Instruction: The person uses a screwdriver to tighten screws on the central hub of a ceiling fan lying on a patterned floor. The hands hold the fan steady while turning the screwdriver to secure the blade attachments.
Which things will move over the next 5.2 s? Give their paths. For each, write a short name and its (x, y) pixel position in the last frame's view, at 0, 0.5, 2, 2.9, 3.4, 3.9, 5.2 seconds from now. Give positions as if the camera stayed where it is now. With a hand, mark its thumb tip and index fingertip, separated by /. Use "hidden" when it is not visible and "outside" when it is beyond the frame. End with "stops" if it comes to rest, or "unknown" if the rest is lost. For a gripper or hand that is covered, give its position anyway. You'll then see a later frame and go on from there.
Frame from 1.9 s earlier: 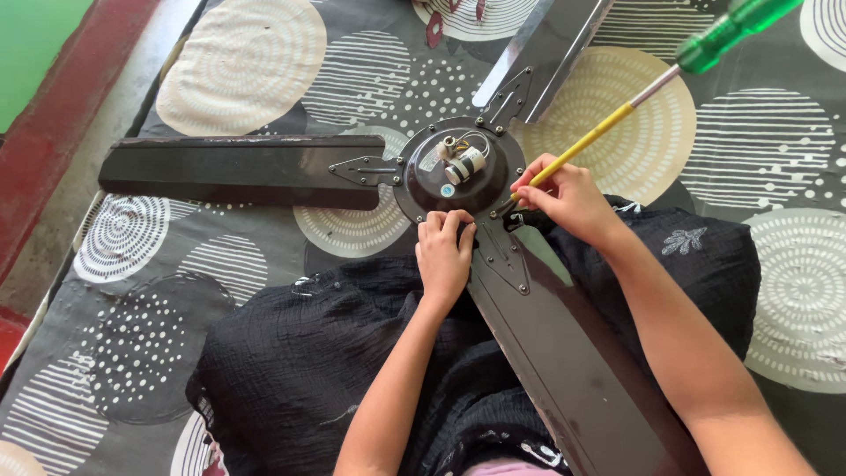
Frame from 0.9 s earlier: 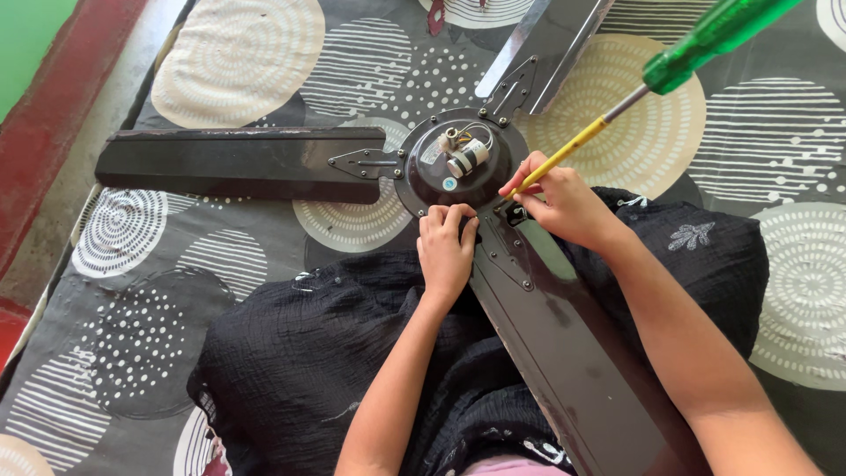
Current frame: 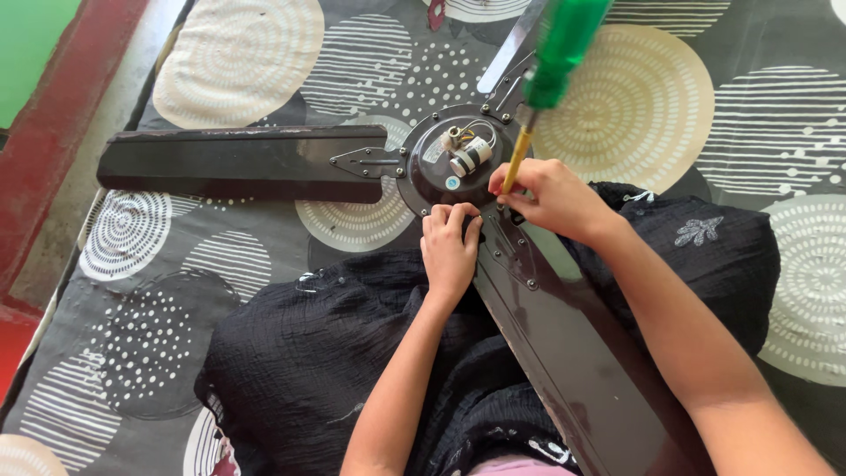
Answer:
long screwdriver with green handle and yellow shaft: (529, 126) (554, 124) (591, 108) (572, 121) (652, 66) (624, 87) (570, 113)
right hand: (502, 201)/(501, 187) (495, 200)/(512, 190) (487, 196)/(496, 194) (481, 207)/(493, 200) (515, 178)/(522, 174) (515, 183)/(521, 179) (509, 197)/(515, 193)

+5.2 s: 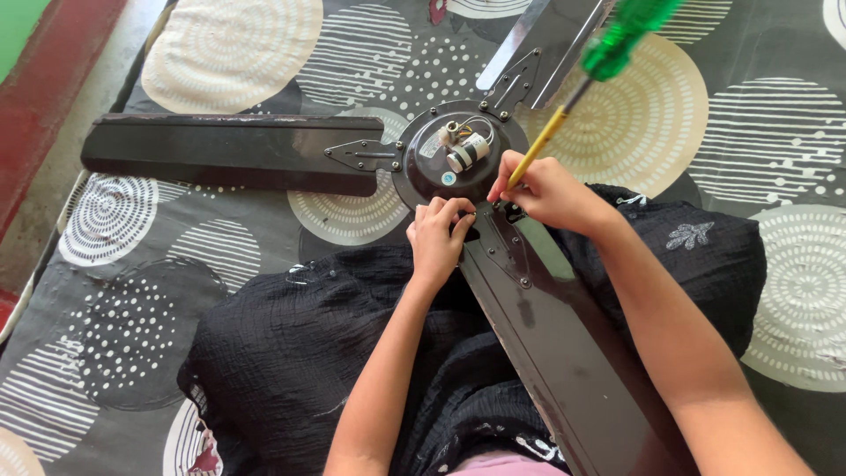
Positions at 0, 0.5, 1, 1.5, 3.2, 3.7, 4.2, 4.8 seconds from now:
long screwdriver with green handle and yellow shaft: (566, 110) (557, 111) (578, 84) (532, 88) (552, 94) (554, 83) (572, 99) (599, 123)
left hand: (472, 220)/(470, 212) (471, 220)/(468, 212) (475, 218)/(468, 212) (488, 151)/(475, 106) unknown
right hand: (502, 193)/(508, 188) (496, 194)/(491, 188) (500, 184)/(499, 179) (498, 191)/(495, 181) (500, 201)/(494, 189) (501, 201)/(494, 191) (517, 167)/(496, 166) (536, 141)/(520, 166)

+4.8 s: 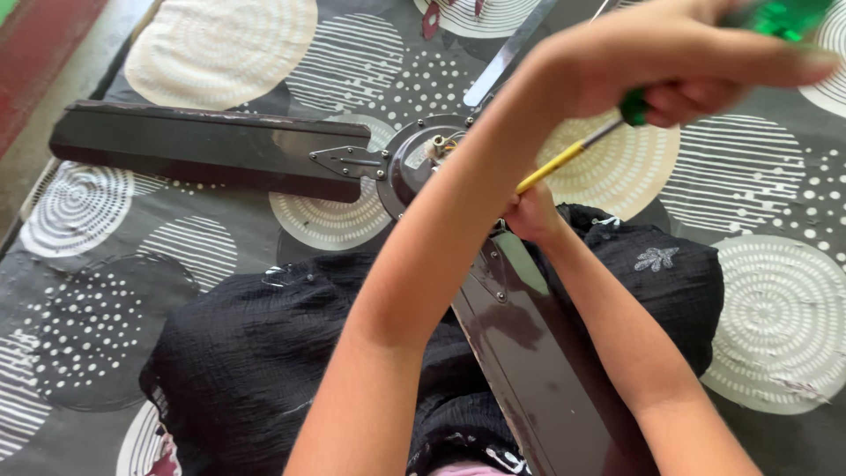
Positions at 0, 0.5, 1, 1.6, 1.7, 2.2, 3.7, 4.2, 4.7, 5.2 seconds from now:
long screwdriver with green handle and yellow shaft: (586, 143) (561, 141) (539, 139) (550, 119) (558, 120) (681, 13) outside outside outside (632, 15)
left hand: (772, 68)/(723, 99) outside outside/(639, 26) outside/(602, 48) outside/(669, 31) (756, 17)/(724, 24) outside (784, 31)/(713, 64) outside/(568, 3) (670, 23)/(639, 39)
right hand: (525, 157)/(509, 180) (527, 155)/(504, 188) (504, 203)/(493, 178) (496, 207)/(499, 197) (499, 205)/(502, 193) (496, 204)/(506, 196) (479, 204)/(483, 194) (488, 170)/(492, 198) (475, 166)/(483, 190) (481, 204)/(483, 200)

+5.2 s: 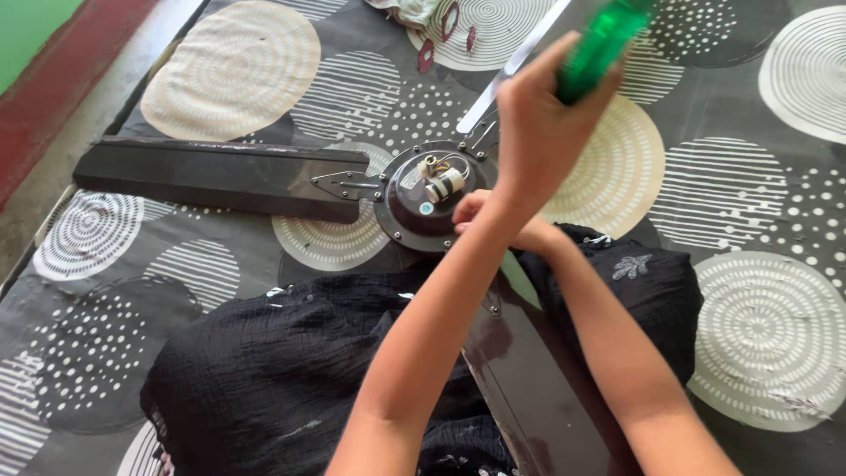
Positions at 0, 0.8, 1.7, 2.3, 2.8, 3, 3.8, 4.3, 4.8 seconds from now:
long screwdriver with green handle and yellow shaft: (595, 56) (543, 30) (575, 24) (554, 10) (638, 57) (634, 51) (638, 48) (545, 33) (508, 4)
left hand: (623, 62)/(598, 76) (583, 8)/(550, 61) (614, 12)/(589, 65) (596, 13)/(571, 38) (672, 101)/(616, 99) (698, 64)/(629, 94) (683, 66)/(642, 71) (610, 34)/(573, 42) (563, 3)/outside
right hand: (466, 227)/(467, 223) (479, 235)/(475, 223) (483, 233)/(479, 218) (479, 224)/(480, 214) (484, 199)/(482, 206) (477, 187)/(480, 209) (464, 201)/(475, 219) (460, 208)/(460, 211) (456, 216)/(455, 208)

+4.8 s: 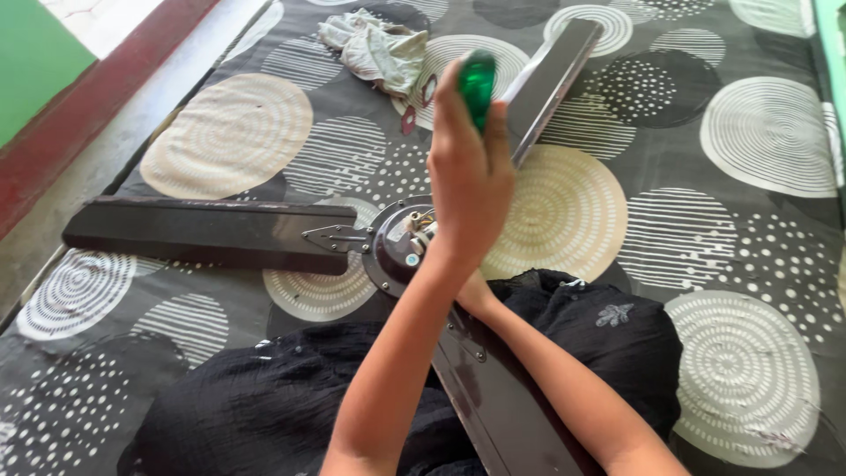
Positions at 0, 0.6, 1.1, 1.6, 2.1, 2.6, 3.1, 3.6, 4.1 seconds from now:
long screwdriver with green handle and yellow shaft: (476, 93) (416, 107) (419, 172) (441, 173) (458, 170) (460, 163) (436, 120) (469, 155) (460, 158)
left hand: (516, 100)/(487, 79) (454, 87)/(435, 87) (403, 93)/(432, 103) (432, 104)/(462, 101) (486, 92)/(487, 98) (461, 73)/(512, 73) (491, 104)/(447, 93) (480, 114)/(483, 96) (458, 101)/(489, 109)
right hand: (437, 270)/(436, 263) (434, 261)/(437, 278) (423, 271)/(426, 280) (434, 256)/(448, 280) (433, 256)/(448, 279) (429, 257)/(444, 282) (429, 258)/(428, 282) stops

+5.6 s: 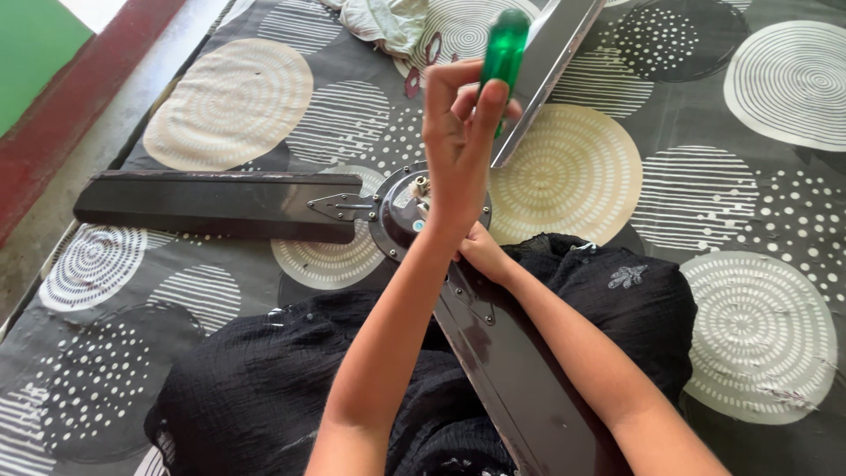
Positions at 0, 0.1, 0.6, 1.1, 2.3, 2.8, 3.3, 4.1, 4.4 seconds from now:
long screwdriver with green handle and yellow shaft: (501, 73) (509, 81) (504, 83) (500, 79) (504, 97) (515, 102) (496, 111) (484, 97) (489, 98)
left hand: (497, 93)/(490, 77) (488, 93)/(498, 76) (490, 96)/(517, 82) (503, 102)/(510, 89) (471, 98)/(515, 109) (479, 106)/(523, 108) (464, 108)/(510, 109) (440, 93)/(505, 101) (451, 94)/(511, 104)
right hand: (442, 232)/(448, 246) (443, 232)/(449, 246) (441, 234)/(448, 249) (441, 234)/(432, 229) (438, 236)/(430, 238) (438, 238)/(428, 233) (461, 233)/(448, 220) (473, 220)/(467, 205) (473, 221)/(466, 207)

